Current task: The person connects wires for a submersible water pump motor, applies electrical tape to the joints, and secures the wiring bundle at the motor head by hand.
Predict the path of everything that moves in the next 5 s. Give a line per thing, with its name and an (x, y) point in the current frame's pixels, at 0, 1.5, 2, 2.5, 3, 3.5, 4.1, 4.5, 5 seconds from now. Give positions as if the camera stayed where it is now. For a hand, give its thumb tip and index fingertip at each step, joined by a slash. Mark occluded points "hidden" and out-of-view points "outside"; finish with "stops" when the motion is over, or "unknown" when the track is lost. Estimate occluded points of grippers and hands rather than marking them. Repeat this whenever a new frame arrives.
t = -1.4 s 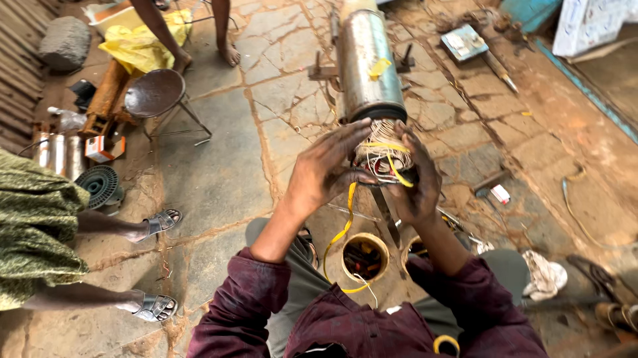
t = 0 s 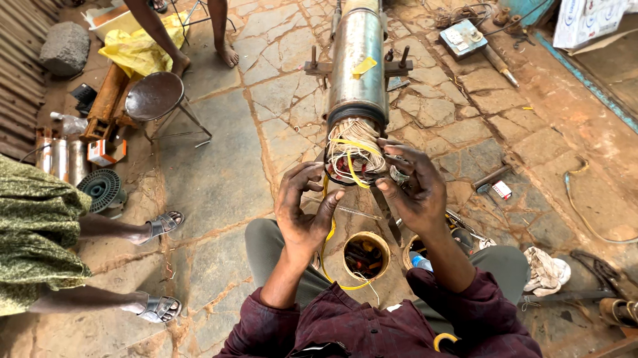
steel submersible pump motor: (357, 87) (352, 82) (352, 82) (352, 82) (344, 88) (348, 81) (344, 81) (351, 87) (351, 87)
thin white and yellow lead wires: (361, 167) (404, 162) (361, 168) (347, 171) (343, 162) (343, 162) (343, 162) (343, 162) (356, 172)
left hand: (342, 192)/(320, 169) (374, 182)/(373, 169) (372, 192)/(371, 183) (339, 184)/(345, 190) (331, 164)/(292, 137) (320, 146)/(315, 112) (294, 132)/(319, 90) (314, 194)/(299, 182) (371, 211)/(354, 185)
right hand: (379, 182)/(391, 149) (426, 154)/(413, 155) (388, 190)/(379, 159) (368, 191)/(372, 180) (379, 139)/(343, 124) (431, 187)/(422, 179) (420, 219)/(419, 208) (407, 200)/(407, 186) (385, 183)/(392, 157)

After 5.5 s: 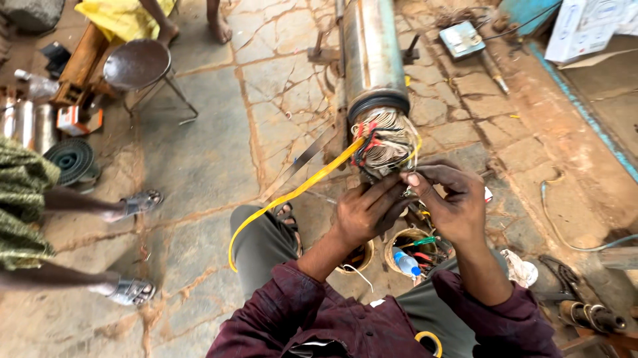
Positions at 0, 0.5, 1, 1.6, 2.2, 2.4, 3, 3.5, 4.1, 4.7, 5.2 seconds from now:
thin white and yellow lead wires: (412, 164) (423, 161) (422, 168) (422, 171) (410, 172) (412, 171) (419, 173) (390, 163) (362, 157) (372, 163) (375, 162)
strip of yellow tape: (407, 81) (407, 81) (407, 81) (407, 81) (407, 81) (407, 81) (407, 81) (415, 82) (427, 95) (395, 175) (394, 177)
left hand: (405, 203)/(405, 182) (406, 202)/(405, 188) (408, 196)/(409, 188) (399, 204)/(401, 195) (395, 209)/(389, 194) (396, 207)/(388, 197) (397, 208)/(397, 195) (373, 196)/(375, 188) (349, 185)/(350, 179) (365, 188)/(360, 178) (368, 186)/(362, 179)
right hand: (413, 179)/(410, 170) (428, 168)/(422, 159) (449, 173)/(448, 161) (472, 278)/(475, 251) (442, 350)/(434, 327) (444, 347)/(433, 330) (464, 288)/(453, 262) (420, 83)/(412, 74) (439, 102)/(446, 97) (403, 179)/(415, 167) (398, 184)/(415, 172)

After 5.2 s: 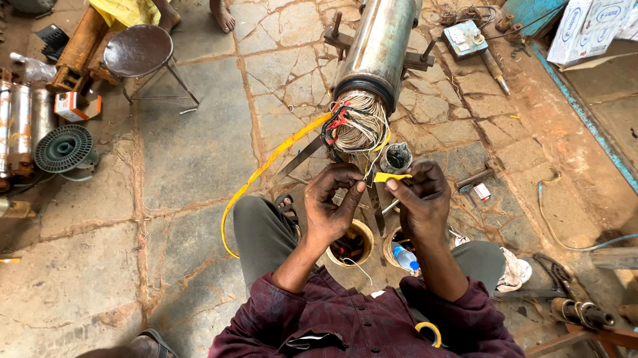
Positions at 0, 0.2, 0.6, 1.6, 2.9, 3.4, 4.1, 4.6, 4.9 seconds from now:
thin white and yellow lead wires: (374, 161) (373, 161) (372, 162) (381, 159) (388, 145) (386, 149) (363, 177) (381, 146) (382, 143)
strip of yellow tape: (391, 177) (386, 181) (394, 184) (381, 181) (368, 185) (365, 188) (353, 170) (364, 197) (346, 169)
right hand: (394, 184)/(411, 173) (388, 188)/(411, 165) (395, 188)/(401, 178) (385, 188)/(388, 175) (390, 191)/(372, 185) (397, 203)/(381, 191) (377, 162)/(357, 151) (387, 193)/(374, 180) (369, 150)/(368, 147)

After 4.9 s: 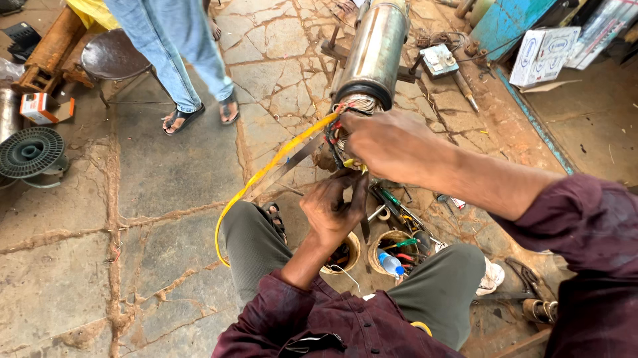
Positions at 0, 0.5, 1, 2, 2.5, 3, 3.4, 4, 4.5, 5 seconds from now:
strip of yellow tape: (354, 164) (372, 187) (366, 166) (369, 164) (363, 162) (371, 171) (366, 160) (363, 164) (361, 162) (371, 166)
right hand: (370, 149)/(368, 146) (380, 183)/(352, 173) (373, 155)/(363, 149) (376, 162)/(367, 150) (362, 158)/(362, 149) (392, 178)/(369, 173) (372, 155)/(363, 147) (366, 157)/(359, 149) (364, 154)/(359, 148) (376, 162)/(354, 144)

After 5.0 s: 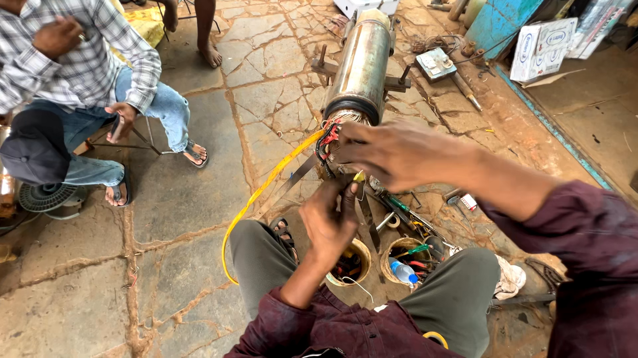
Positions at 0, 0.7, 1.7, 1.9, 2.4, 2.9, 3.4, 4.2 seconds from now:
thin white and yellow lead wires: hidden (371, 155) (371, 171) (371, 174) (383, 157) (394, 168) (389, 175) (405, 175)
strip of yellow tape: (359, 177) (362, 182) (362, 175) (368, 176) (376, 191) (392, 195) (385, 188) (397, 193)
left hand: (354, 186)/(352, 177) (356, 191)/(352, 180) (361, 186)/(356, 174) (361, 186)/(361, 176) (369, 191)/(374, 185) (381, 198)/(385, 194) (381, 196)/(378, 199) (394, 210)/(389, 194)
right hand: (364, 173)/(341, 158) (391, 192)/(371, 182) (370, 167)/(366, 162) (394, 179)/(350, 155) (398, 192)/(379, 185) (396, 185)/(398, 182) (516, 179)/(501, 182) (422, 221)/(422, 218)

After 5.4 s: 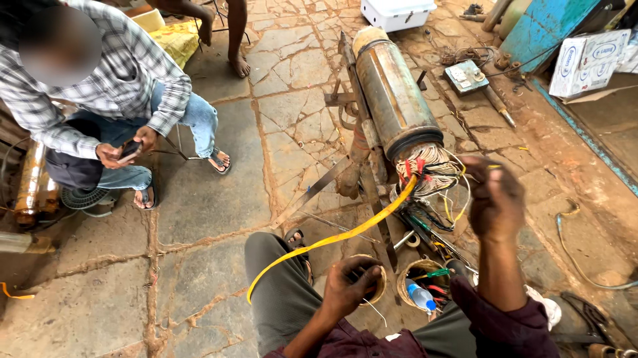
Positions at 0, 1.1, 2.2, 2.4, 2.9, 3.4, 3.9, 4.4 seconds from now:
thin white and yellow lead wires: (459, 204) (459, 204) hidden hidden hidden (445, 199) (404, 191) (404, 199)
strip of yellow tape: (450, 217) (450, 217) hidden hidden hidden (435, 214) (399, 208) (398, 216)
small piece of black tape: hidden hidden hidden outside outside (458, 226) (429, 206) (408, 217)
left hand: (379, 271)/(379, 266) (384, 262)/(384, 256) (417, 275)/(417, 269) (416, 279)/(416, 273) (452, 305)/(456, 291) (426, 234)/(430, 218) (388, 222)/(392, 210) (394, 233)/(390, 219)
right hand: (504, 175)/(482, 162) (476, 266)/(487, 253) outside outside outside (471, 234)/(473, 223) (437, 210)/(427, 203) (416, 222)/(416, 213)

